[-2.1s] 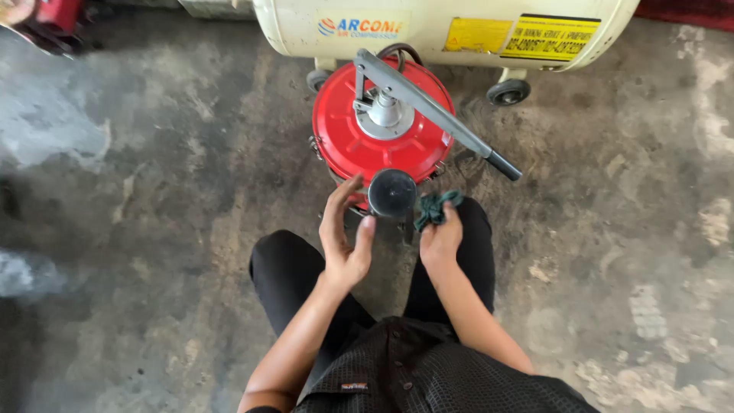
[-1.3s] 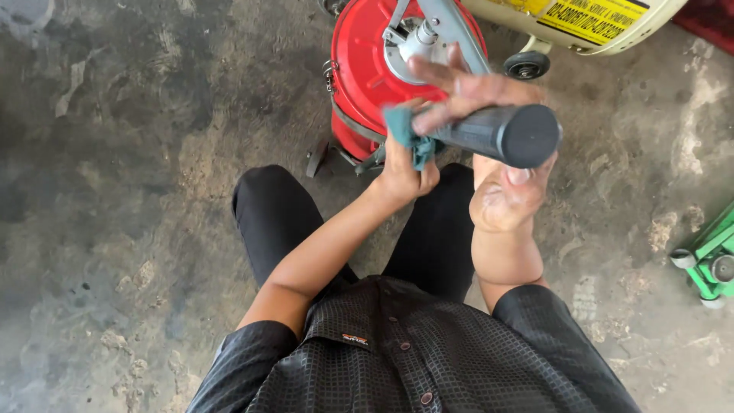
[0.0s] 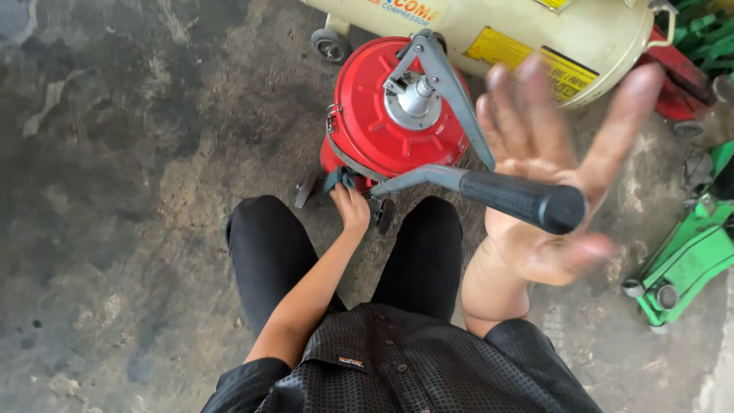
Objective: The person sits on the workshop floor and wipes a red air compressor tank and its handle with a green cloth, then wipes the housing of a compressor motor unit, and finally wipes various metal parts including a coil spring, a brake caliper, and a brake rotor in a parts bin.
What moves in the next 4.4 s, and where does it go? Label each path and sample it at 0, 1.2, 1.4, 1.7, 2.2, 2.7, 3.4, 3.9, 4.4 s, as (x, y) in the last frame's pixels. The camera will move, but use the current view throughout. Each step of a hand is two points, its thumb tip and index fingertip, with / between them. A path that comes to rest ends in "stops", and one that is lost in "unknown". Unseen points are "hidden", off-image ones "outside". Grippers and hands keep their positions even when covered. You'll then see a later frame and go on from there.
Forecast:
green cloth: (338, 180) (335, 155) (339, 162) (339, 170) (335, 173) (347, 175) (394, 128) (376, 130) (378, 95)
left hand: (350, 185)/(343, 177) (341, 159)/(329, 151) (347, 163)/(336, 154) (346, 167)/(337, 162) (340, 168)/(325, 164) (351, 167)/(356, 160) (388, 138)/(398, 118) (375, 143)/(372, 122) (367, 96)/(374, 85)
right hand: (614, 255)/(654, 78) (649, 263)/(562, 187) (657, 263)/(585, 180) (649, 236)/(582, 165) (638, 213)/(578, 163) (623, 219)/(568, 170) (608, 234)/(547, 189) (616, 234)/(548, 179) (603, 236)/(538, 186)

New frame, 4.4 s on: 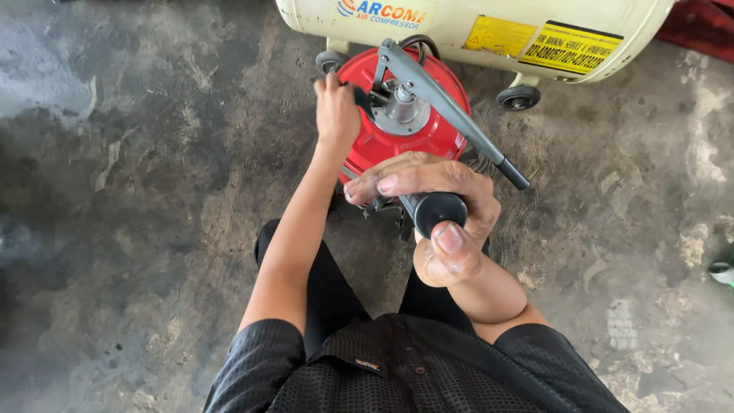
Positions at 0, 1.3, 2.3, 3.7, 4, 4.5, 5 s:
green cloth: (359, 99) (436, 88) (429, 136) (375, 101) (413, 164) (464, 198) (371, 37)
left hand: (348, 102)/(353, 90) (401, 113)/(398, 75) (311, 34)/(313, 18) (343, 30)/(333, 41) (346, 31)/(333, 40) (342, 36)/(347, 24) (350, 65)/(351, 66)
right hand: (444, 226)/(392, 181) (434, 89)/(444, 66) (428, 143)/(441, 120) (376, 83)/(362, 113) (412, 158)/(403, 180) (467, 197)/(465, 207) (365, 26)/(371, 34)

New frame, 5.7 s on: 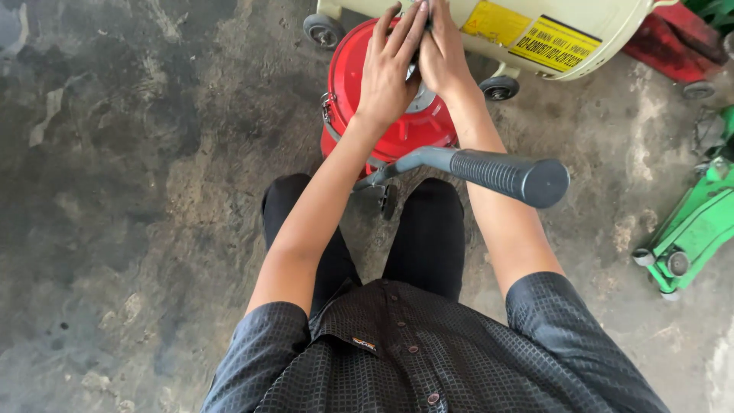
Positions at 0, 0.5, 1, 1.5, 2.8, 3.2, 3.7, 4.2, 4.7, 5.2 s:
green cloth: (422, 25) (458, 34) outside (398, 19) (337, 180) (374, 197) (412, 15) outside outside outside
left hand: (411, 71)/(424, 8) (435, 37)/(434, 23) outside outside/(397, 15) (302, 148)/(354, 157) (305, 160)/(367, 167) (250, 8)/(291, 34) outside outside outside
right hand: (428, 24)/outside (498, 23)/outside (494, 18)/outside (495, 27)/(477, 11) (360, 197)/(361, 141) (384, 216)/(370, 187) (405, 21)/outside outside outside outside

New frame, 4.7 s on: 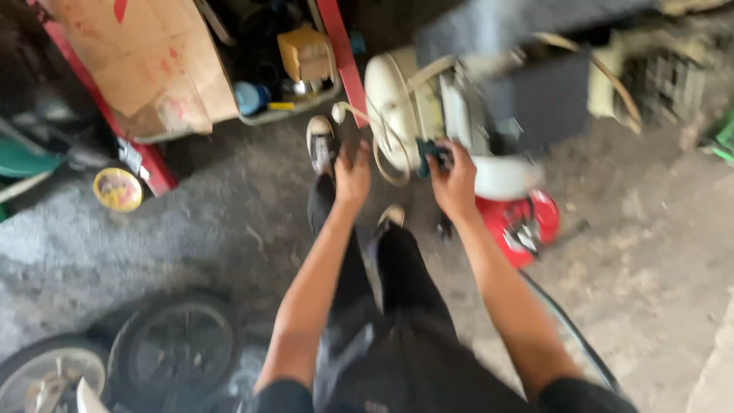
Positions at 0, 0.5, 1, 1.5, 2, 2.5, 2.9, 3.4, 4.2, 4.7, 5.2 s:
green cloth: (432, 156) (418, 110) (442, 113) (441, 107) (457, 59) (471, 66) (478, 113) (479, 161) (448, 174) (401, 178) (438, 174)
left hand: (366, 146)/(366, 140) (398, 88)/(402, 68) (400, 99)/(409, 89) (421, 119)/(425, 105) (416, 124)/(434, 89) (417, 126)/(431, 84) (418, 130)/(432, 93) (426, 134)/(423, 94) (425, 139)/(424, 95) unknown
right hand: (429, 157)/(439, 143) (428, 123)/(424, 111) (443, 142)/(446, 127) (455, 123)/(453, 113) (454, 103)/(477, 56) (442, 109)/(461, 69) (429, 148)/(476, 122) (427, 174)/(464, 163) (409, 181)/(439, 175) (418, 175)/(423, 190) (448, 178)/(451, 183)

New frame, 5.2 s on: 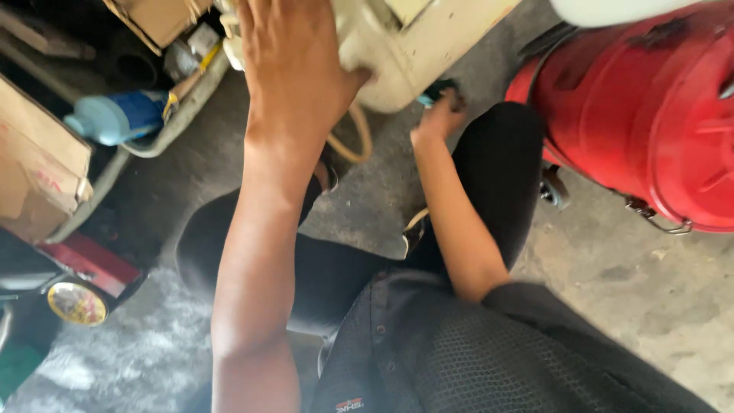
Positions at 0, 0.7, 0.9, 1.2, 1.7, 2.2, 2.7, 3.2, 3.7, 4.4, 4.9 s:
green cloth: (438, 93) (420, 70) (387, 56) (375, 7) (330, 18) (345, 26) (318, 15) outside (309, 36) outside (302, 39)
left hand: (371, 69)/outside (363, 102)/outside (357, 93)/outside (313, 14)/outside (304, 31)/outside (310, 40)/outside (292, 31)/outside (286, 15)/outside (307, 19)/outside (280, 39)/outside (331, 123)/(308, 49)
right hand: (452, 88)/(460, 91) (367, 113)/(390, 74) (342, 98)/(347, 54) (307, 43)/outside (362, 115)/(356, 72) (317, 113)/(331, 40) (326, 104)/(308, 29) (286, 84)/(272, 15) (312, 98)/(311, 19) (287, 76)/(277, 25) (291, 90)/(294, 47)

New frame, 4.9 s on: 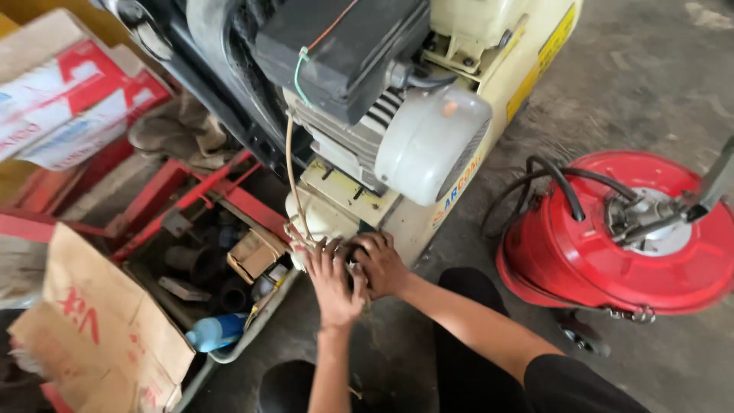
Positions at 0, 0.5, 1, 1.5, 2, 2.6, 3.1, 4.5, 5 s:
green cloth: (356, 247) (393, 244) (419, 245) (423, 281) (426, 313) (357, 223) hidden (323, 188) (339, 197)
left hand: (365, 274)/(352, 243) (360, 293)/(344, 268) (362, 285)/(361, 268) (370, 280)/(370, 270) (357, 276)/(359, 270) (339, 264)/(340, 256) (340, 250)/(342, 234) (330, 184)/(311, 177) (334, 206)/(338, 197)
right hand: (352, 270)/(352, 250) (376, 255)/(376, 245) (388, 266)/(404, 247) (399, 282)/(408, 264) (438, 304)/(433, 298) (372, 236)/(362, 225) (364, 233)/(351, 213) (343, 202)/(348, 179) (343, 208)/(346, 185)

